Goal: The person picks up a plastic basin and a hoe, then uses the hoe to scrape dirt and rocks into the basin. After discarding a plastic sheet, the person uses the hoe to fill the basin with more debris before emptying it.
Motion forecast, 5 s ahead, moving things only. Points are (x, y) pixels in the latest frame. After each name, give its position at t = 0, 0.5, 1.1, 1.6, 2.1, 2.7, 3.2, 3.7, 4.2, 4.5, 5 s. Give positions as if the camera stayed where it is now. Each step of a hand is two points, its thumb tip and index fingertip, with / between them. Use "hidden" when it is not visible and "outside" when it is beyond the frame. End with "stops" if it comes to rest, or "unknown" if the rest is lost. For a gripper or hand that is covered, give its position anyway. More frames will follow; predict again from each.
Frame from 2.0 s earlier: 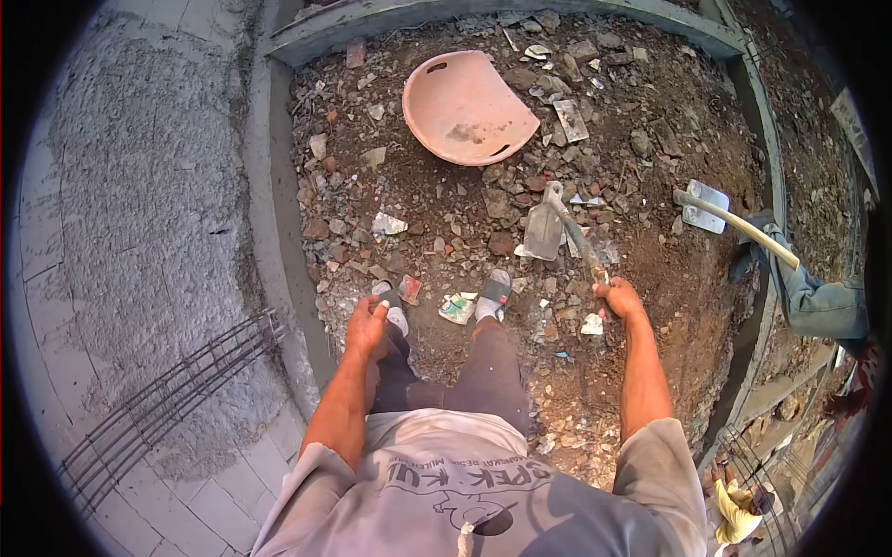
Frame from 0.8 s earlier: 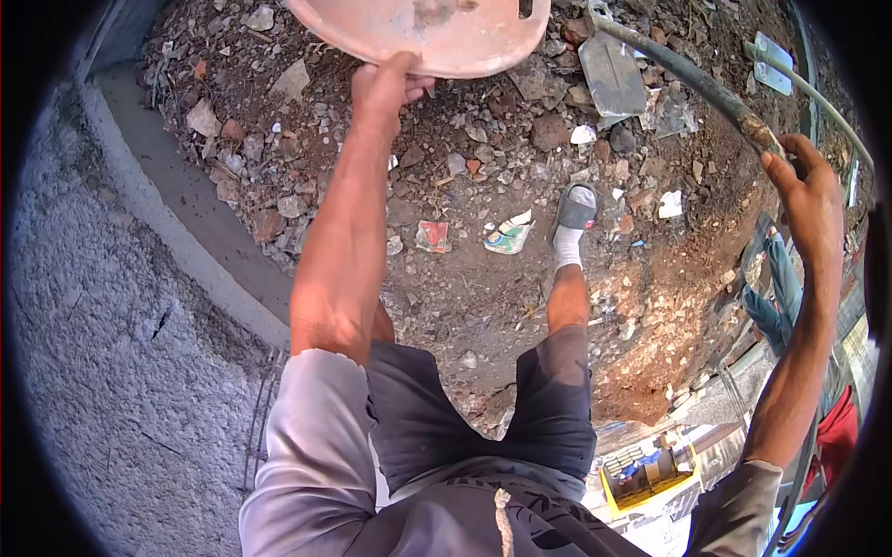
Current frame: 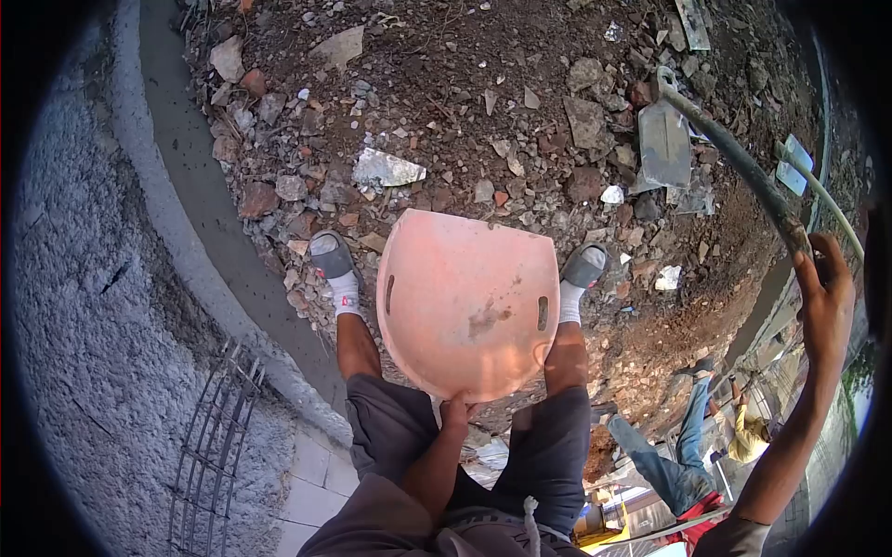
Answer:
pink plastic basin: (468, 304) (481, 259) (467, 278) (482, 294) (488, 212) (473, 242) (471, 237) (452, 230) stops
hoe with grey handle: (725, 142) (707, 158) (697, 177) (697, 201) (668, 207) (653, 223) (614, 146) (589, 128) outside (573, 27) (569, 38)
left hand: (469, 389)/(468, 386) (471, 357)/(471, 354) (473, 361)/(472, 359) (479, 370)/(485, 375) (495, 303)/(512, 314) (459, 318)/(466, 325) (408, 292)/(384, 289) (525, 321)/(498, 283) (581, 118)/(558, 105) (537, 186)/(510, 187) (539, 225)/(522, 226)
right hand: (806, 255)/(816, 239) (772, 297)/(789, 273) (735, 322)/(755, 310) (700, 307)/(723, 272) (652, 282)/(677, 254) (639, 186)/(643, 194) (582, 160)/(595, 155) (553, 140)/(560, 144) outside outside/(560, 7) (546, 30)/(550, 39)

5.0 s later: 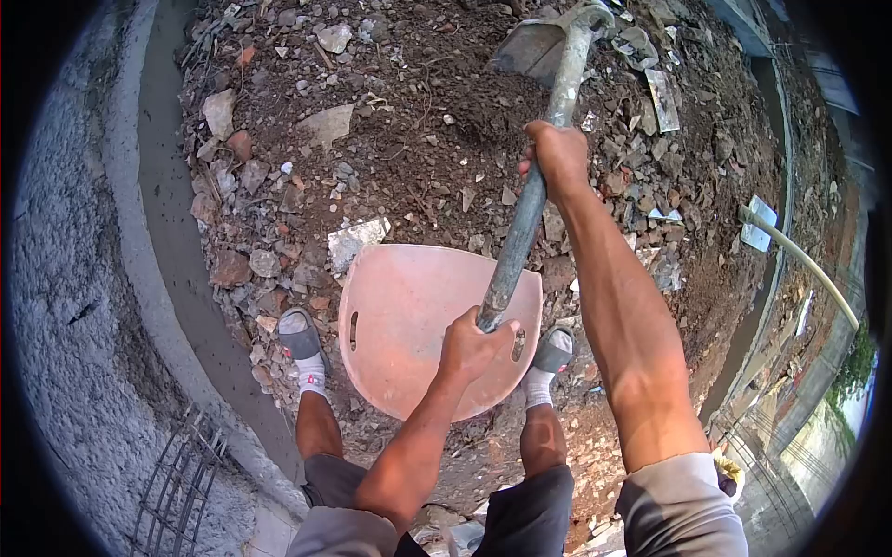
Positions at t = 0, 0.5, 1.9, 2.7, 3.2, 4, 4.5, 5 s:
hoe with grey handle: (552, 136) (530, 157) (533, 107) (532, 250) (582, 345) (295, 127) (390, 75) (392, 24)
clear plastic sheet: hidden hidden (514, 222) (514, 222) (514, 222) (514, 222) (552, 186) (688, 252)
left hand: (512, 324)/(495, 324) (372, 363)/(355, 356) (499, 264)/(472, 253) (497, 445)/(489, 434) (463, 494)/(446, 472) (251, 298)/(261, 293) (339, 258)/(321, 226) (330, 212)/(319, 182)
right hand: (531, 128)/(533, 137) (512, 145)/(515, 151) (517, 104)/(521, 112) (500, 295)/(515, 290) (529, 390)/(537, 388) (477, 247)/(464, 257) (561, 210)/(553, 198) (760, 261)/(756, 249)

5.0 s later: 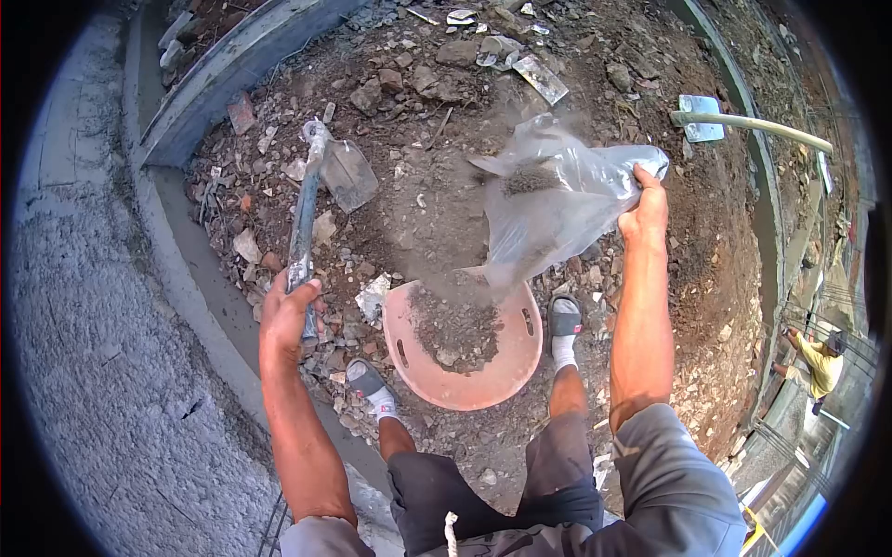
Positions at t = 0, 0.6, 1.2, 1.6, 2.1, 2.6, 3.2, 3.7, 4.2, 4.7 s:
hoe with grey handle: (305, 209) (313, 200) (321, 203) (320, 200) (335, 194) (353, 181) (354, 178) (346, 175) (353, 174) (363, 173)
clear plastic sheet: (557, 199) (556, 207) (484, 197) (552, 209) (677, 275) (685, 287) (664, 233) (563, 229) (668, 281) (680, 413)
left hand: (316, 281)/(312, 273) (318, 263)/(314, 261) (323, 265)/(319, 264) (325, 263)/(317, 264) (328, 248)/(323, 252) (347, 225)/(342, 232) (356, 229)/(345, 228) (356, 228)/(344, 224) (350, 226)/(345, 225) (344, 215)/(338, 222)
right hand: (634, 166)/(631, 157) (576, 244)/(595, 238) (454, 284)/(456, 262) (607, 249)/(616, 234) (701, 332)/(707, 329) (702, 326)/(698, 324) (576, 273)/(594, 254) (529, 287)/(538, 282) (713, 360)/(710, 369) (709, 465)/(705, 474)

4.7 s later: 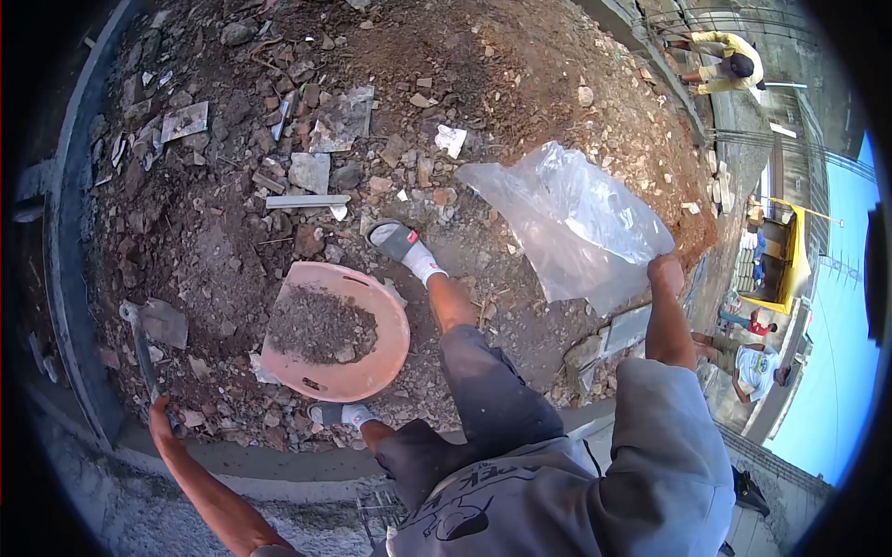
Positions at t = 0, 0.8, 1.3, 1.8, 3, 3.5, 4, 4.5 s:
pink plastic basin: (334, 331) (334, 331) (334, 331) (334, 331) (332, 335) (370, 325) (372, 327) (357, 347)
hoe with grey handle: (145, 362) (190, 302) (173, 372) (213, 336) (235, 312) (238, 311) (244, 315) (333, 325)
clear plastic sheet: (574, 226) (565, 298) stops
left hand: (162, 392)/(166, 396) (232, 364)/(221, 361) (240, 413)/(238, 410) (327, 390)/(321, 386) (321, 401)/(319, 412) (362, 402)/(373, 395) (356, 399)/(358, 405) (441, 387)/(433, 379)
right hand: (657, 255)/(663, 263) (315, 333)/(318, 312) (269, 354)/(285, 348) (220, 374)/(226, 365) (222, 320)/(228, 313) (221, 320)/(225, 310) (236, 324)/(238, 319) (343, 385)/(345, 378)

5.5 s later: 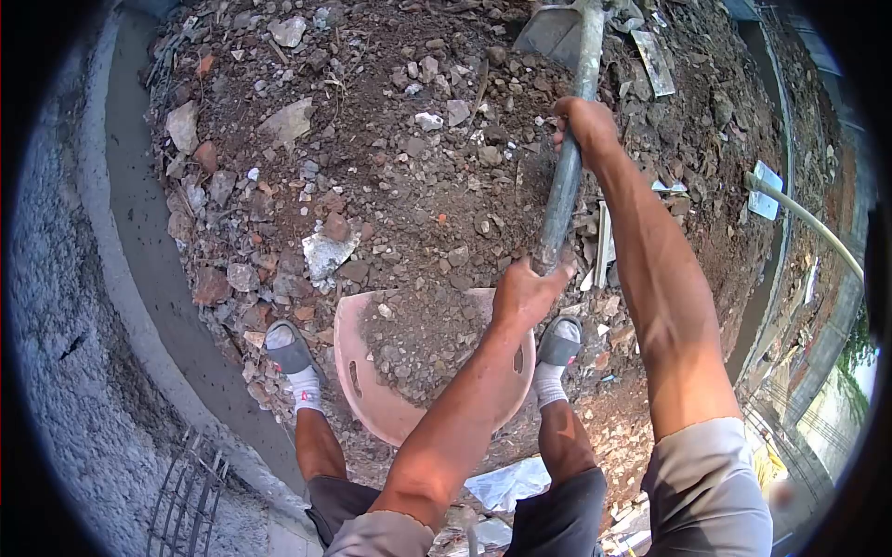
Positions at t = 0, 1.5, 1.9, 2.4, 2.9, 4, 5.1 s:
hoe with grey handle: (577, 118) (477, 225) (478, 359) (587, 276) (424, 185) (541, 129) (617, 258)
left hand: (566, 271)/(548, 280) (406, 397)/(388, 386) (453, 511)/(436, 502) (478, 410)/(462, 389) (355, 354)/(339, 346) (480, 270)/(450, 261) (532, 410)/(508, 388)
right hand: (549, 107)/(553, 115) (452, 225)/(452, 231) (449, 400)/(450, 401) (563, 285)/(561, 293) (389, 177)/(392, 182) (532, 108)/(531, 116) (594, 293)/(596, 294)

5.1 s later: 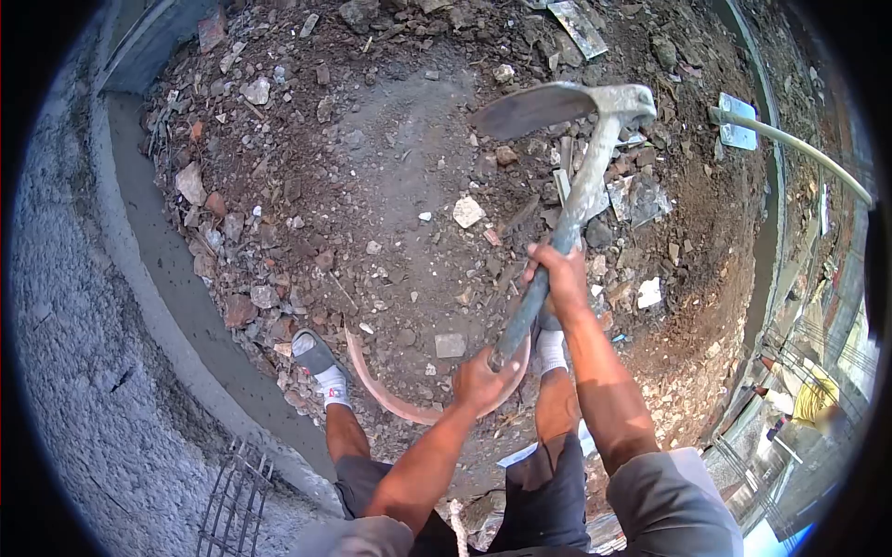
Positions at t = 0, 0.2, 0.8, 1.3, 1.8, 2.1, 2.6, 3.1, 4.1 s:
pink plastic basin: (435, 351) (435, 351) (435, 351) (435, 351) (435, 351) (442, 353) (444, 353) (447, 357) (587, 358)
hoe with grey handle: (573, 216) (560, 143) (462, 328) (504, 301) (547, 123) (551, 143) (551, 143) (551, 143) hidden
left hand: (516, 367)/(495, 351) (514, 265)/(489, 256) (445, 462)/(432, 458) (490, 463)/(473, 451) (345, 359)/(343, 360) (357, 347)/(347, 349) (362, 348)/(365, 352) (380, 366)/(383, 370) (532, 467)/(538, 457)
right hand: (534, 248)/(540, 249) (546, 130)/(547, 136) (434, 354)/(437, 357) (463, 355)/(465, 356) (586, 194)/(596, 181) (540, 306)/(544, 306) (524, 302)/(509, 308) (521, 329)/(512, 338) (712, 356)/(701, 363)

